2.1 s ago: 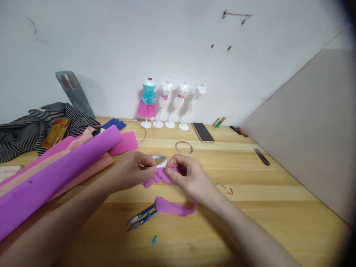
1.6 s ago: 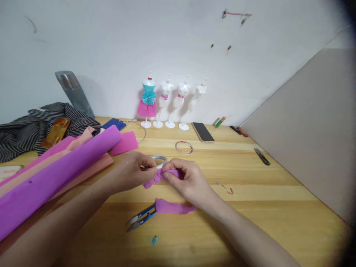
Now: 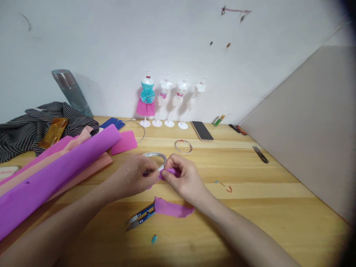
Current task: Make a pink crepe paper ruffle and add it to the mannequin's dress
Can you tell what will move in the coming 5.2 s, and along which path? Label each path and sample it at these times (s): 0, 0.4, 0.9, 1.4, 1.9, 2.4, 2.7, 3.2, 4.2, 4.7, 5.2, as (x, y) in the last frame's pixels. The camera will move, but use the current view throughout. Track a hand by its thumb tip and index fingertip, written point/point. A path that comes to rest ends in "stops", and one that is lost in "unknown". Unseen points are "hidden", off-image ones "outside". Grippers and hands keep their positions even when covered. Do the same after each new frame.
pink-purple crepe paper strip: (170, 172) (166, 175) (169, 173) (169, 173) (169, 173) (171, 167) (154, 171) (154, 174) (158, 174) (155, 188) (155, 197)
white tape roll: (154, 162) (156, 160) (155, 160) (155, 161) (156, 161) (154, 159) (151, 159) (152, 162) (153, 161) (149, 170) (143, 171)
left hand: (155, 174)/(148, 187) (155, 171)/(150, 184) (153, 170)/(149, 183) (154, 172)/(151, 184) (154, 172)/(150, 185) (156, 170)/(150, 182) (153, 164)/(148, 171) (152, 166)/(142, 172) (152, 169)/(146, 175) (147, 180)/(135, 191) (129, 184)/(121, 194)
right hand: (163, 172)/(169, 175) (165, 169)/(170, 172) (165, 173)/(169, 176) (164, 174)/(166, 178) (165, 171)/(170, 176) (168, 166)/(170, 165) (169, 171)/(157, 169) (170, 169)/(157, 169) (178, 150)/(175, 158) (171, 155)/(163, 161) (170, 193)/(166, 191)

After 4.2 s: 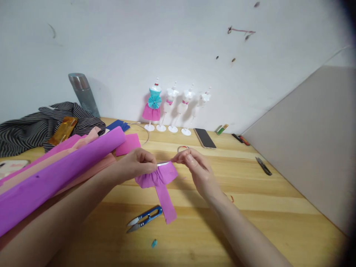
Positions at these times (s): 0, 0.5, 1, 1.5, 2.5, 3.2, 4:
pink-purple crepe paper strip: (163, 177) (160, 190) (160, 198) (175, 193) (173, 253) (171, 252) (171, 249)
white tape roll: (159, 163) (155, 171) (149, 172) (148, 165) (157, 216) (156, 216) (152, 215)
left hand: (157, 171)/(151, 176) (152, 182)/(141, 191) (135, 184)/(128, 193) (142, 174)/(133, 184) (158, 233)/(145, 250) (155, 233)/(143, 255) (153, 226)/(143, 249)
right hand: (184, 155)/(180, 162) (176, 159)/(167, 164) (175, 195)/(170, 193) (195, 223)/(184, 213) (170, 238)/(175, 239) (171, 239)/(168, 249) (165, 234)/(169, 243)

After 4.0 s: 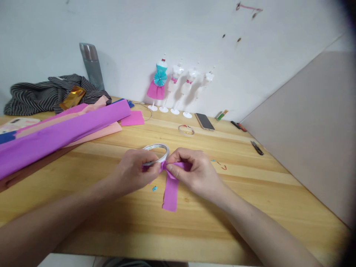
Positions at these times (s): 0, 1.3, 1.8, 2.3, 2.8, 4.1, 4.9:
pink-purple crepe paper strip: (170, 177) (170, 180) (171, 151) (166, 167) (166, 164) (167, 162) (169, 179)
white tape roll: (156, 155) (154, 158) (164, 135) (157, 143) (158, 141) (161, 138) (157, 155)
left hand: (156, 163)/(147, 178) (153, 169)/(144, 178) (140, 143)/(146, 157) (166, 163)/(161, 165) (170, 169)/(163, 175) (158, 167)/(156, 167) (159, 171)/(151, 179)
right hand: (166, 166)/(169, 172) (162, 173)/(160, 172) (175, 148)/(173, 150) (167, 159)/(164, 158) (163, 157)/(164, 157) (167, 153)/(166, 152) (164, 170)/(157, 170)

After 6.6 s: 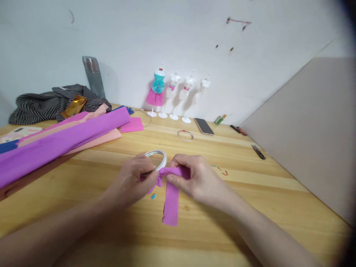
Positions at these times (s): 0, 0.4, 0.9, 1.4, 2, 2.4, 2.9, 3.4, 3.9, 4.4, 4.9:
pink-purple crepe paper strip: (171, 174) (171, 176) (172, 186) (172, 185) (173, 183) (173, 176) (173, 185) (173, 184) (171, 187) (170, 162) (165, 167)
white tape roll: (154, 161) (154, 162) (155, 162) (155, 161) (156, 164) (155, 165) (155, 164) (156, 164) (155, 170) (161, 144) (157, 147)
left hand: (155, 171)/(146, 187) (158, 171)/(147, 190) (157, 172)/(149, 189) (157, 173)/(145, 189) (157, 172)/(150, 192) (156, 170)/(147, 189) (157, 173)/(150, 193) (158, 174)/(150, 193) (158, 176)/(148, 192) (160, 169)/(155, 174) (160, 170)/(154, 177)
right hand: (167, 173)/(174, 180) (168, 176)/(164, 184) (168, 173)/(171, 180) (167, 171)/(174, 178) (170, 172)/(176, 177) (169, 176)/(169, 185) (167, 173)/(170, 179) (167, 171)/(175, 177) (162, 179)/(162, 182) (170, 153)/(169, 161) (164, 158)/(163, 162)

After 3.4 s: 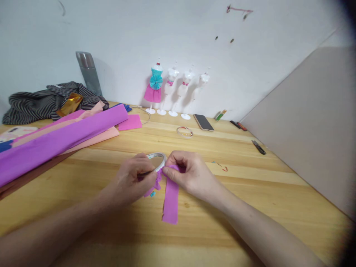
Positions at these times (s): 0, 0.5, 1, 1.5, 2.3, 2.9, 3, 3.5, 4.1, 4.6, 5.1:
pink-purple crepe paper strip: (171, 182) (169, 185) (169, 159) (163, 165) (162, 166) (162, 174) (164, 179) (165, 183) (164, 176) (165, 183) (165, 184)
white tape roll: (154, 162) (153, 168) (159, 141) (154, 145) (155, 145) (154, 155) (153, 157) stops
left hand: (156, 172)/(148, 192) (156, 174)/(146, 190) (158, 167)/(154, 172) (158, 168)/(152, 175) (165, 173)/(159, 186) (147, 156)/(152, 157) (151, 161)/(155, 171) (155, 173)/(149, 190) (151, 170)/(139, 183) (150, 169)/(137, 179) (151, 170)/(140, 184)
right hand: (166, 169)/(173, 175) (160, 177)/(160, 181) (168, 150)/(167, 159) (161, 156)/(162, 160) (162, 157)/(160, 162) (160, 165)/(157, 168) (159, 168)/(156, 171) (160, 171)/(152, 164) (164, 165)/(165, 166) (163, 171)/(164, 180) (162, 172)/(163, 180)

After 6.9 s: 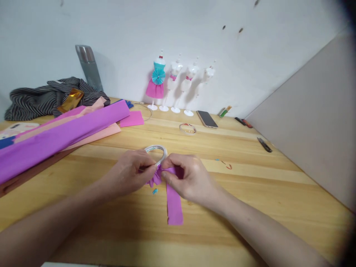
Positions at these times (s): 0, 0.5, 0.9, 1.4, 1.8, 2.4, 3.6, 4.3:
pink-purple crepe paper strip: (170, 174) (170, 180) (170, 181) (172, 171) (172, 171) (169, 171) (172, 166) (176, 156)
white tape roll: (155, 156) (155, 156) (155, 156) (157, 158) (156, 157) (156, 156) (155, 157) (166, 135)
left hand: (154, 166)/(149, 183) (154, 168)/(150, 184) (156, 169)/(151, 185) (157, 170)/(155, 187) (156, 169)/(153, 184) (156, 167)/(155, 182) (157, 168)/(148, 184) (150, 152)/(146, 161)
right hand: (167, 172)/(167, 179) (166, 167)/(172, 173) (166, 168)/(172, 172) (171, 168)/(175, 172) (170, 171)/(172, 176) (170, 169)/(174, 177) (167, 167)/(167, 161) (171, 145)/(173, 148)

